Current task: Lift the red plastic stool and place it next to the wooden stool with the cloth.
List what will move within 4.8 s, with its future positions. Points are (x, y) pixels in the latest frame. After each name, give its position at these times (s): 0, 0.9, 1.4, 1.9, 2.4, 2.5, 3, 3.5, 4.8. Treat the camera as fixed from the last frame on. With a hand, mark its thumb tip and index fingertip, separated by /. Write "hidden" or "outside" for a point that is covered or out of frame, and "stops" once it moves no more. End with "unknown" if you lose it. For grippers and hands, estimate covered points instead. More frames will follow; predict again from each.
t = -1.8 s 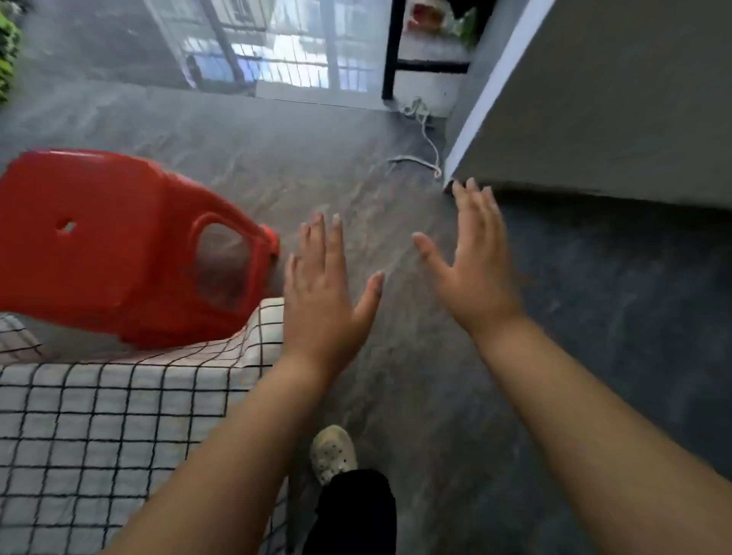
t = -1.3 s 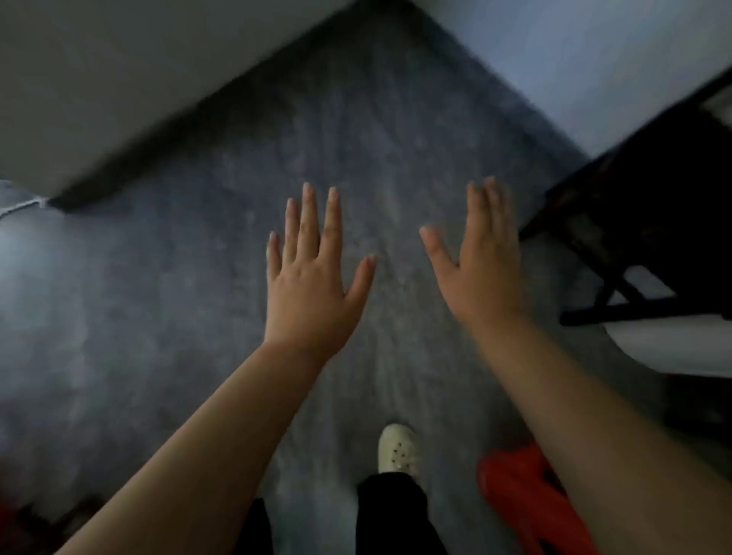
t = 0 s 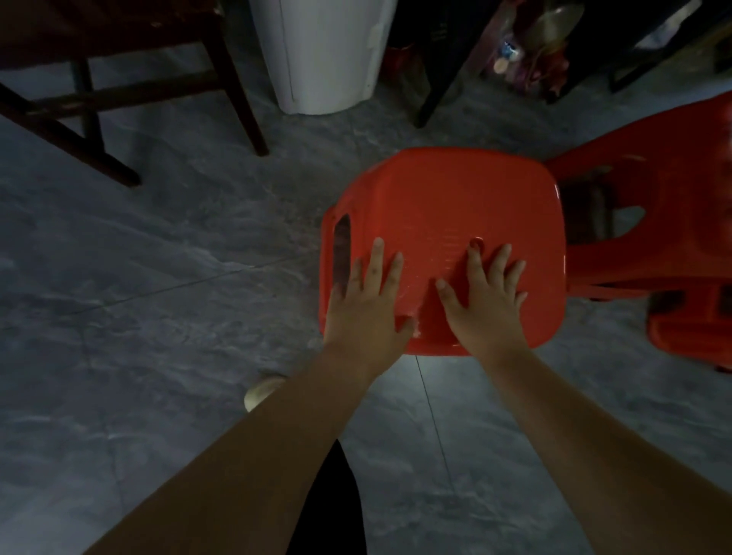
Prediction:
plain red plastic stool: (463, 249) (133, 339) (109, 422) outside outside outside outside outside outside
red stool with floral seat: (669, 195) (669, 195) (669, 195) (669, 195) (669, 195) (669, 195) (669, 195) (669, 195) outside
left hand: (417, 314)/(397, 248) (156, 395)/(58, 392) (126, 419)/(97, 430) outside outside outside outside outside outside/(696, 159)
right hand: (439, 276)/(478, 238) (194, 320)/(215, 251) (197, 316)/(228, 257) outside outside outside outside (313, 402)/(316, 343) outside

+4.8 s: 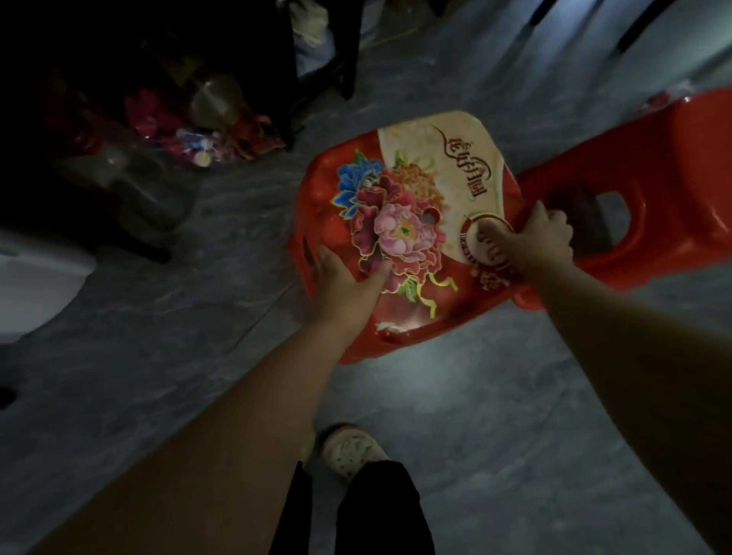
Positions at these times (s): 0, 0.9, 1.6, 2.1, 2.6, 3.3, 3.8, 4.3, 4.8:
red stool with floral seat: (412, 231) outside outside outside outside stops
plain red plastic stool: (663, 189) (663, 189) (663, 189) (663, 189) (663, 189) (663, 189) (687, 177) (665, 231) (645, 250)
left hand: (392, 262)/(326, 238) outside outside outside outside outside (676, 210)/(721, 161) (715, 260)/(695, 233) (727, 214)/(664, 181)
right hand: (480, 220)/(535, 202) outside outside outside outside outside (719, 224)/outside outside/(729, 286) outside

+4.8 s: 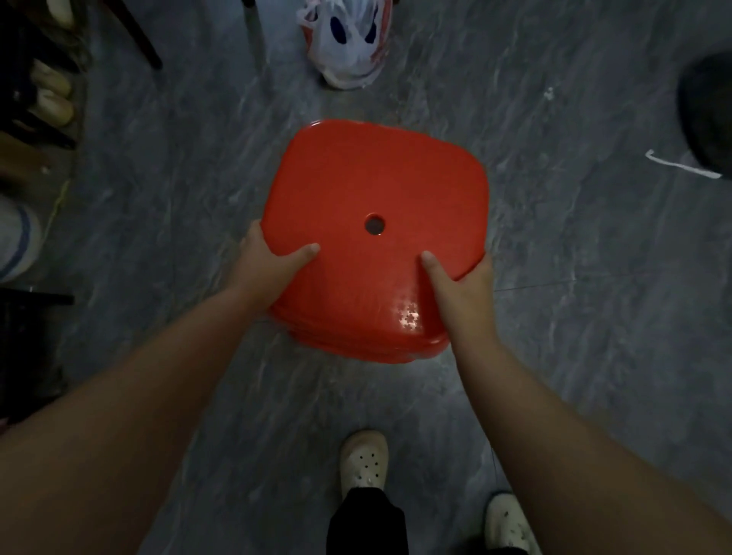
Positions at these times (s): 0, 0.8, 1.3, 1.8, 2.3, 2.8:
plain red plastic stool: (375, 232) outside outside outside outside outside
left hand: (322, 244)/(279, 226) outside outside outside outside outside
right hand: (423, 250)/(467, 240) outside outside outside outside outside

